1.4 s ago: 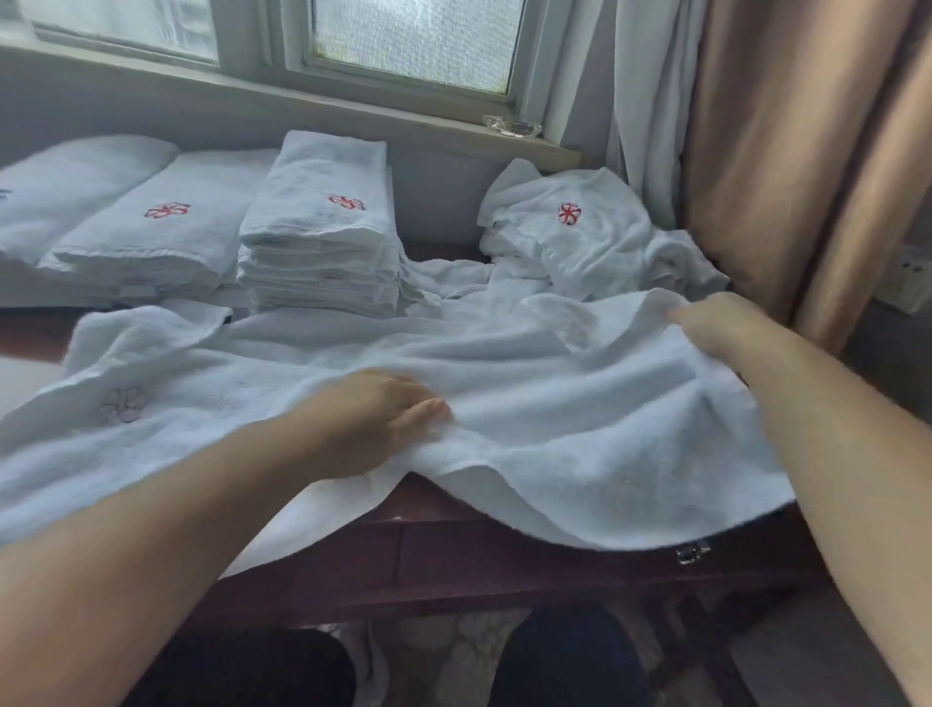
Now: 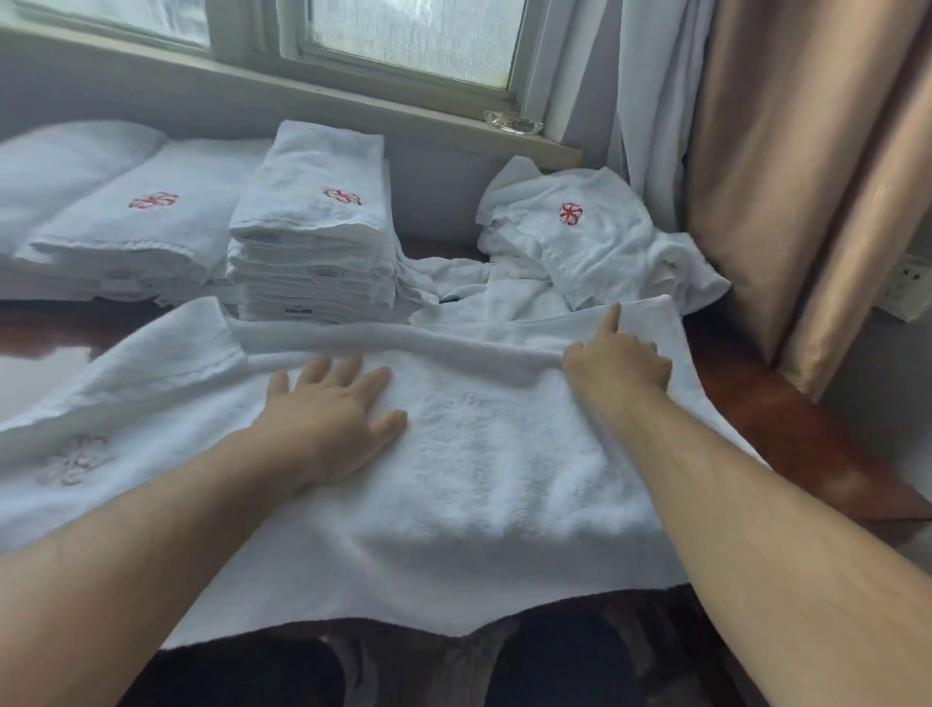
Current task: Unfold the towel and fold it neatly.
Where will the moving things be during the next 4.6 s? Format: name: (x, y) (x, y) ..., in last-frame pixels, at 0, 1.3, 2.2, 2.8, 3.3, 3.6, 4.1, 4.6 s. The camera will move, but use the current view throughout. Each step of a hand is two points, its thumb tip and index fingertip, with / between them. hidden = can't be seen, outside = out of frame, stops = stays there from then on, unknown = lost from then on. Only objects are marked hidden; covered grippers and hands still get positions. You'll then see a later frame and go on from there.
white towel with red flower emblem: (422, 466) (415, 438) (334, 415) (347, 429) (355, 419) (361, 409) (360, 429) (364, 434)
left hand: (403, 407)/(386, 364) (109, 317)/(34, 273) outside outside outside outside outside outside
right hand: (583, 342)/(613, 315) (251, 400)/(255, 359) (152, 435)/(166, 413) (148, 418)/(146, 368) (191, 366)/(241, 302) (221, 380)/(236, 356) (162, 468)/(159, 417) (227, 440)/(215, 428)

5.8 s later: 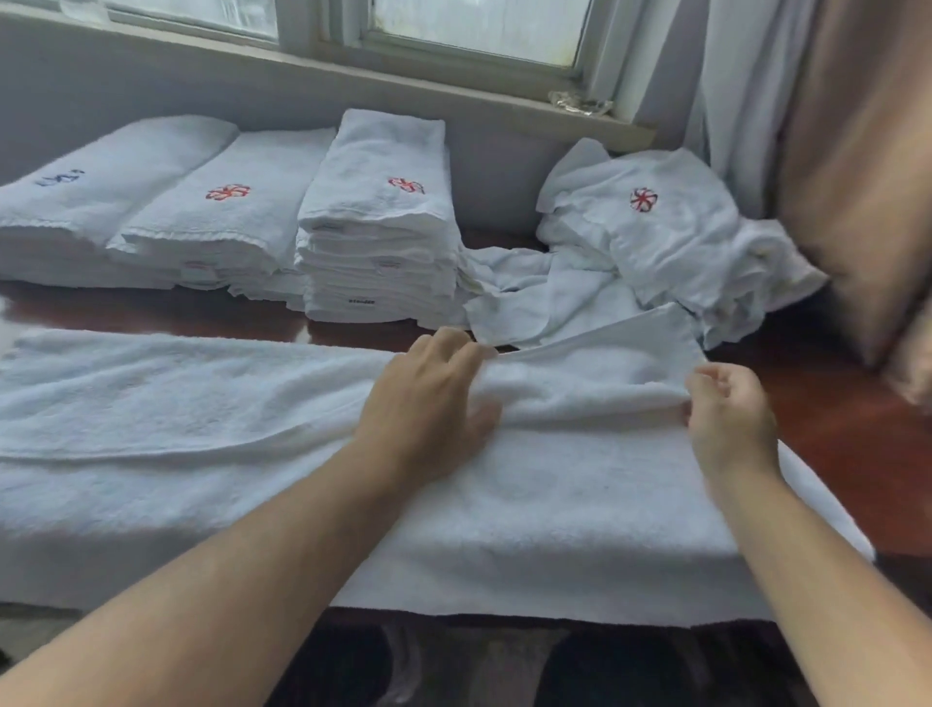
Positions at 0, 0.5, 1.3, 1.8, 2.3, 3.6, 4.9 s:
white towel with red flower emblem: (328, 452) (328, 448) (348, 443) (347, 437) (346, 437) (340, 435) (349, 421)
left hand: (495, 401)/(485, 347) (502, 405)/(486, 362) (478, 425)/(494, 402) (480, 428)/(489, 401) (488, 425)/(495, 401) (547, 462)/(531, 460) (539, 426)/(540, 368)
right hand: (692, 378)/(689, 370) (617, 300)/(632, 343) (772, 392)/(726, 392) (801, 395)/(785, 382) (792, 400)/(769, 405) (749, 388)/(768, 422) (690, 378)/(724, 370)

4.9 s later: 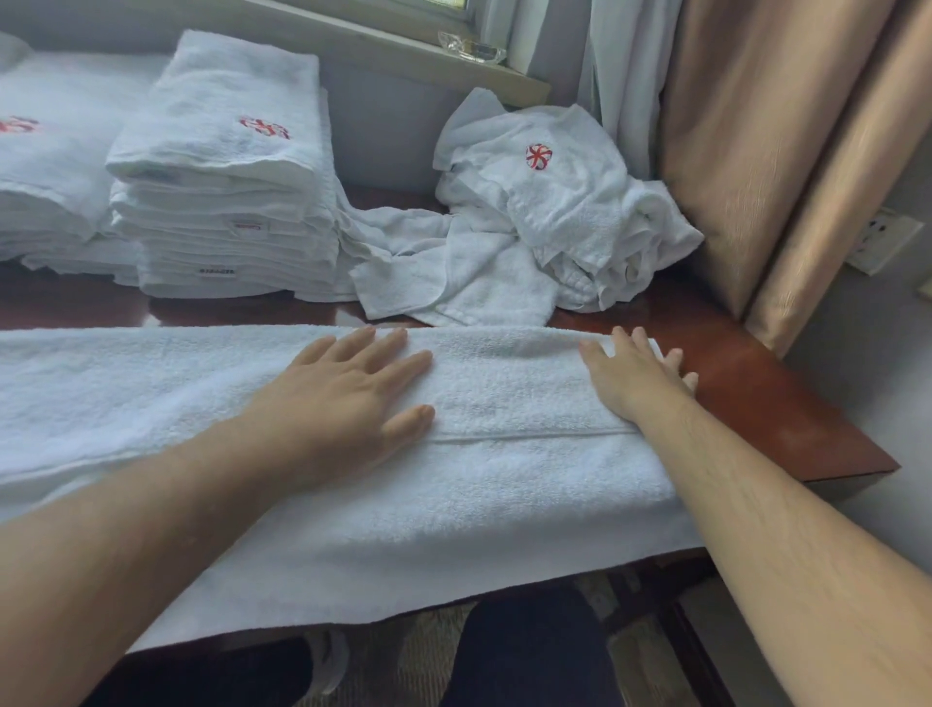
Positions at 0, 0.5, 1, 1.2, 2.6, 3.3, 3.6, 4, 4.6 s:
white towel with red flower emblem: (211, 415) (212, 445) (319, 424) (323, 414) (198, 439) (239, 422) (239, 393) (244, 404) (227, 397)
left hand: (431, 402)/(433, 338) (378, 372)/(396, 354) outside outside outside outside outside outside (449, 387)/(426, 324)
right hand: (586, 338)/(617, 328) (515, 331)/(528, 322) (79, 421)/(111, 351) (88, 405)/(120, 338) outside (82, 356)/(117, 375) (88, 285)/(154, 304) (137, 329)/(203, 334) (514, 391)/(526, 389)

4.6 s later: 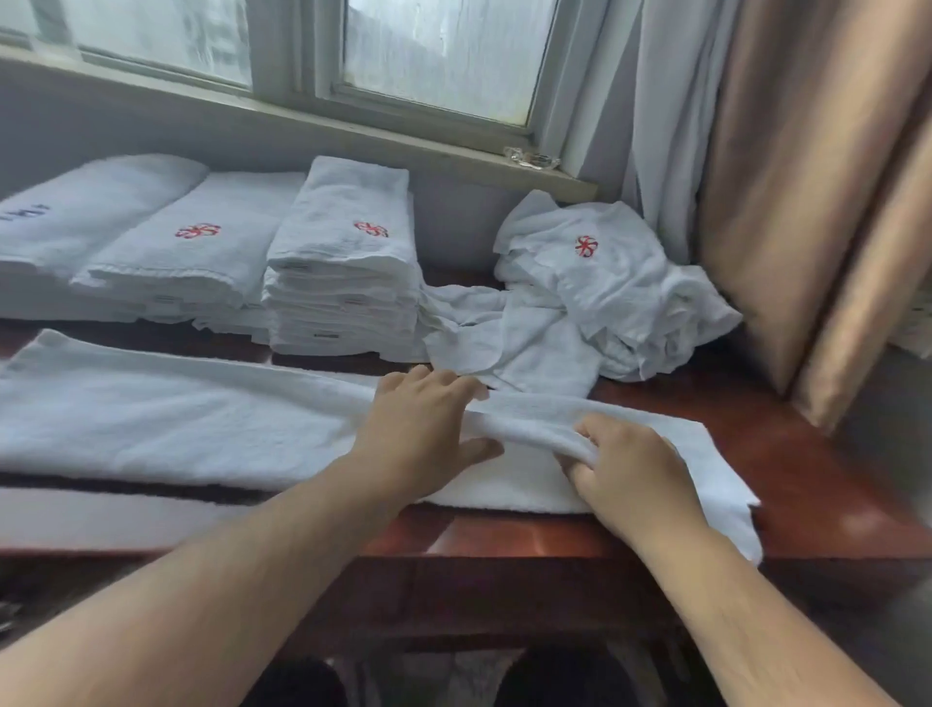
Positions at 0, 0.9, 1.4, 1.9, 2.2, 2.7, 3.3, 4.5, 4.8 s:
white towel with red flower emblem: (335, 434) (365, 437) (363, 432) (361, 433) (374, 445) (334, 440) (371, 431) stops
left hand: (509, 439)/(491, 386) (555, 395)/(526, 387) (545, 391)/(514, 398) (508, 384)/(491, 378) (381, 391)/(363, 375) (301, 371)/(293, 361) (99, 381)/(114, 368) (79, 385)/(68, 320) (65, 377)/(73, 298)
right hand: (563, 447)/(574, 447) (719, 402)/(737, 438) (703, 398)/(713, 437) (628, 407)/(640, 418) (455, 393)/(469, 401) (385, 393)/(400, 406) (198, 398)/(217, 402) (230, 383)/(234, 394) (228, 387)/(230, 398)

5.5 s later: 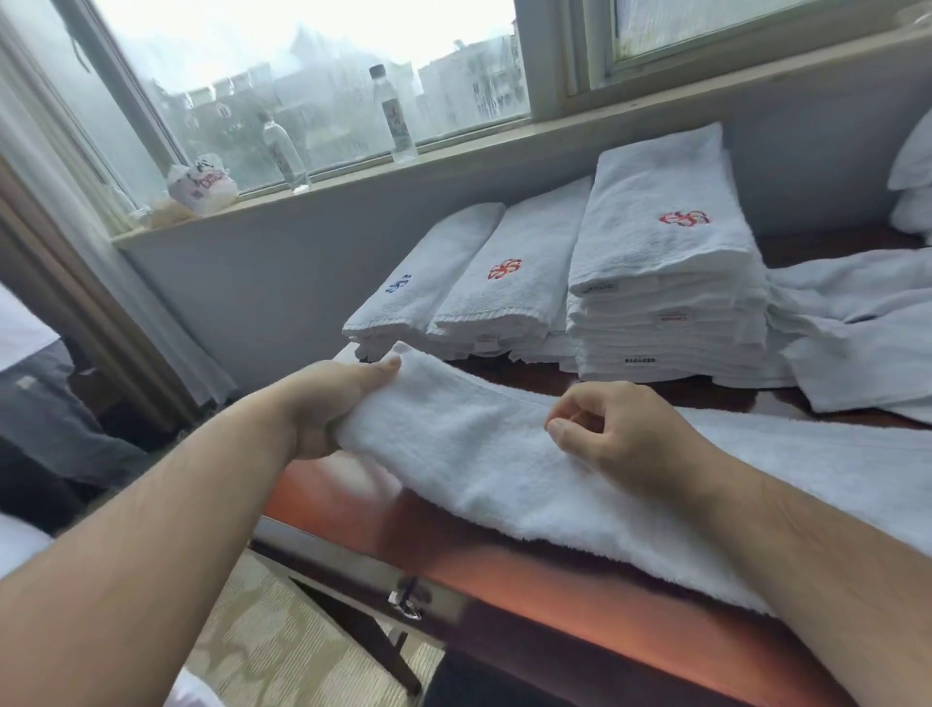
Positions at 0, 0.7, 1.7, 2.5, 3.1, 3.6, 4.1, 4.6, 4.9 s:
white towel with red flower emblem: (714, 488) (831, 539) outside outside outside outside (924, 568) (362, 396) (321, 294)
left hand: (405, 363)/(413, 385) (751, 390)/(769, 423) outside outside outside/(852, 382) outside (752, 360)/(687, 317) (148, 141)/(206, 126) (307, 331)/(339, 304)
right hand: (549, 425)/(550, 435) (824, 347)/(698, 421) outside outside outside outside (858, 421)/(790, 341) (391, 221)/(398, 215) (340, 156)/(350, 151)

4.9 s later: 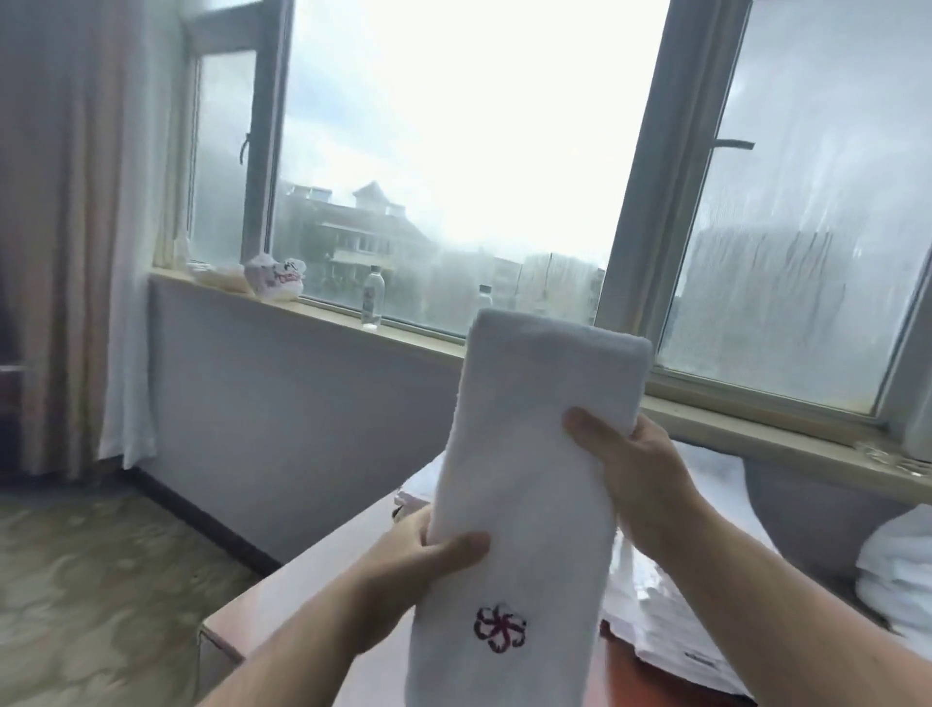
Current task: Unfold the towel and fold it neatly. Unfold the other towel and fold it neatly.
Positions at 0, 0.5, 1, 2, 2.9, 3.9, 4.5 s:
white towel with red flower emblem: (527, 518) (459, 417) (487, 439) (483, 453) (487, 442) (633, 488) hidden
left hand: (492, 539)/(501, 514) (422, 415)/(422, 425) (463, 419)/(464, 439) (502, 478)/(463, 437) (495, 485)/(457, 444) outside outside
right hand: (568, 418)/(562, 409) (504, 347)/(503, 347) (533, 389)/(531, 386) (508, 425)/(506, 421) (512, 438)/(518, 439) outside outside

